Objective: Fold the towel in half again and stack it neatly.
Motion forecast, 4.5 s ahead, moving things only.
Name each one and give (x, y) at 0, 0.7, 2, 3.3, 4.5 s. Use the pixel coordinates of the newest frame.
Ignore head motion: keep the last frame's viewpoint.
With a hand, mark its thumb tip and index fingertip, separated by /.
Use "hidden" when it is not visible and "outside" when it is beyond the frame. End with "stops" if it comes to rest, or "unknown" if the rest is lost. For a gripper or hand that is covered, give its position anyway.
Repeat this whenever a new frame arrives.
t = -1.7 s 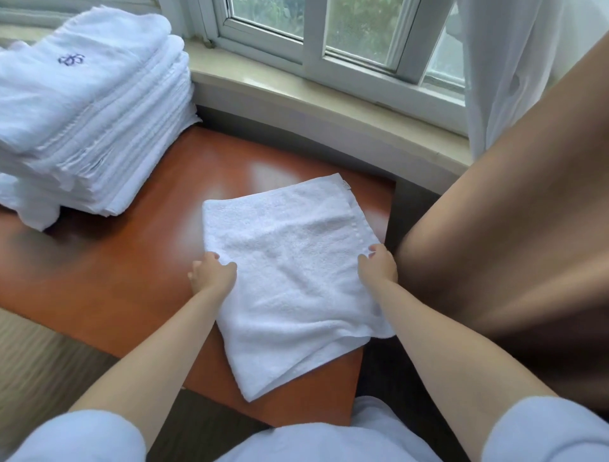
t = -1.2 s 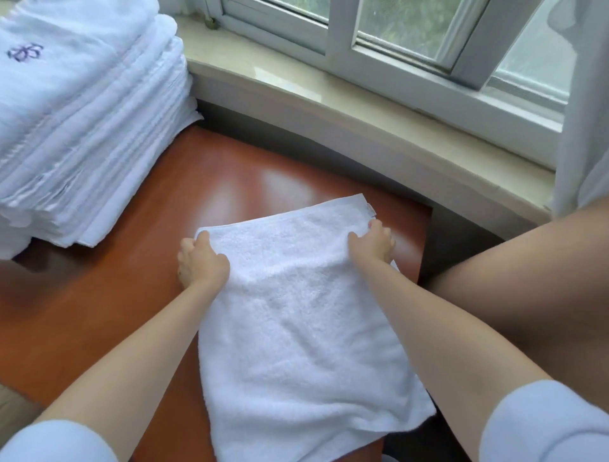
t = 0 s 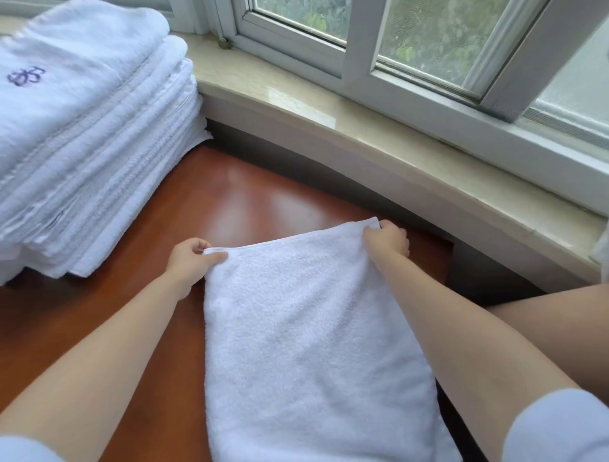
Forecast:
white towel with red flower emblem: (314, 352) (316, 351) (233, 361) (321, 310) (302, 315)
left hand: (227, 254)/(215, 252) (210, 254)/(206, 255) unknown
right hand: (373, 230)/(373, 231) (372, 214)/(371, 228) unknown

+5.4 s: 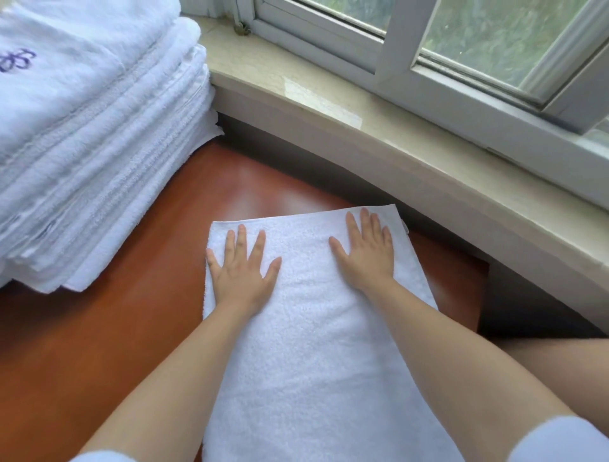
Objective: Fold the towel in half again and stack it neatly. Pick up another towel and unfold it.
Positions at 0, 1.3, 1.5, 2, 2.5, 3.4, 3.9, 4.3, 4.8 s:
white towel with red flower emblem: (319, 338) (329, 367) (327, 379) (278, 436) (256, 431) (261, 437) (260, 431) outside outside
left hand: (275, 256)/(258, 229) (308, 396)/(294, 349) (297, 459)/(287, 401) (199, 440)/(217, 445) (193, 446)/(212, 444) outside outside outside outside
right hand: (335, 238)/(352, 212) (423, 389)/(463, 370) (437, 422)/(450, 439) (274, 449)/(304, 390) outside outside outside outside outside

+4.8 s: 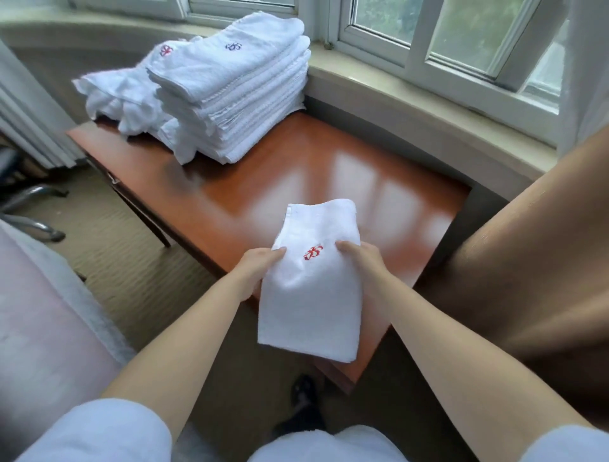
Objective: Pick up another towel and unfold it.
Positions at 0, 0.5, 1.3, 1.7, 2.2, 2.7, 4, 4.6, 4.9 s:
white towel with red flower emblem: (313, 267) (237, 223) (118, 113) (104, 108) (113, 87) (149, 30) (179, 21) (250, 4) (242, 53)
left hand: (286, 248)/(289, 257) (176, 189)/(182, 196) (44, 66)/(49, 67) (34, 49)/(42, 56) (58, 27)/(67, 35) outside outside outside (195, 31)/(203, 47)
right hand: (336, 246)/(335, 250) (258, 174)/(273, 172) (119, 55)/(140, 77) (106, 63)/(115, 77) (90, 38)/(104, 46) outside outside outside (222, 33)/(229, 51)

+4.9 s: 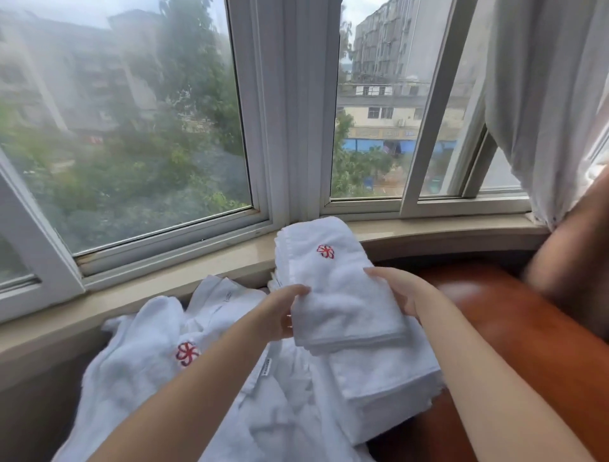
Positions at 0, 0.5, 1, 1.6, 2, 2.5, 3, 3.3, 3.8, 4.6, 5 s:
white towel with red flower emblem: (335, 278) (344, 285) (347, 281) (347, 287) (345, 283) (351, 285) stops
white towel with red flower emblem: (152, 381) (152, 381) (152, 381) (152, 381) (152, 381) (152, 381) (152, 381) (152, 381) (161, 422) (145, 416) (146, 420)
bunch of crumpled white towels: (257, 391) (257, 391) (257, 391) (257, 391) (257, 391) (257, 391) (257, 391) (257, 391) (165, 441) (152, 456) (154, 457)
left hand: (312, 293)/(314, 303) (337, 338)/(336, 333) (340, 336)/(333, 330) (348, 381)/(340, 386) (321, 383)/(320, 386) (161, 438)/(159, 440) (126, 435)/(136, 421) (195, 384)/(196, 352) (195, 365)/(193, 344) (207, 363)/(198, 347) (157, 369)/(134, 348)
right hand: (359, 273)/(359, 285) (395, 323)/(398, 320) (419, 312)/(428, 304) (420, 348)/(428, 343) (398, 345)/(399, 327) (278, 407)/(283, 386) (240, 405)/(266, 389) (269, 381)/(296, 378) (251, 370)/(256, 391) (254, 390)/(252, 387) (274, 361)/(236, 367)

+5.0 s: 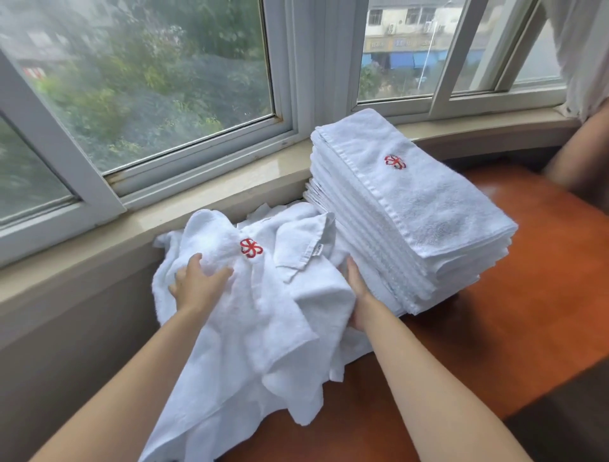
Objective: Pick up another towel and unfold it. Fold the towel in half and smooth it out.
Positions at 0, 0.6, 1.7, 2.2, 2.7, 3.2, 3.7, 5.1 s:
white towel with red flower emblem: (238, 305) (207, 304) (178, 230) (163, 231) (175, 240) (154, 290) (118, 376) (244, 369)
bunch of crumpled white towels: (290, 310) (256, 312) (205, 233) (188, 234) (194, 223) stops
left hand: (230, 267)/(200, 253) (210, 260)/(201, 269) (175, 244)/(155, 214) (162, 256)/(157, 235) (175, 248)/(153, 228) (125, 251)/(114, 254) (79, 281)/(101, 276) (237, 315)/(237, 312)
right hand: (344, 249)/(305, 258) (254, 271)/(263, 256) (240, 238)/(274, 235) (242, 214)/(227, 214) (265, 221)/(251, 228) (188, 279)/(187, 268) (130, 305)/(115, 309) (290, 303)/(286, 263)

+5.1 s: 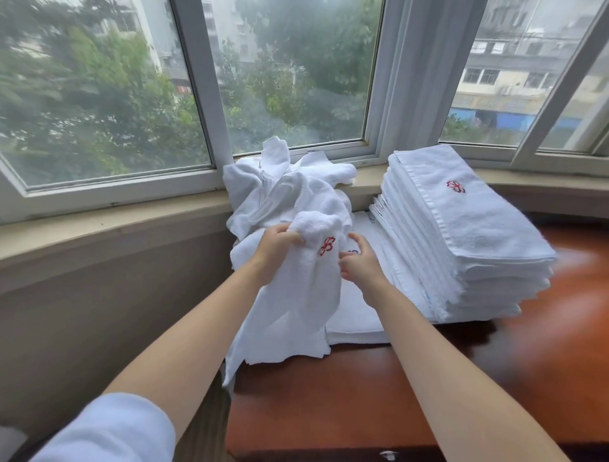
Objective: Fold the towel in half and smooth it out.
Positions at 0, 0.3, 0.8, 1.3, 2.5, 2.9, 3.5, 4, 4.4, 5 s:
white towel with red flower emblem: (300, 281) (326, 264) (404, 344) (505, 367) outside outside outside outside outside outside
left hand: (305, 245)/(306, 241) (331, 209)/(344, 213) (425, 273)/(431, 273) (578, 335)/(569, 327) outside outside unknown
right hand: (340, 263)/(344, 236) (334, 266)/(349, 232) (412, 324)/(414, 329) (560, 359)/(548, 362) outside outside outside outside outside outside

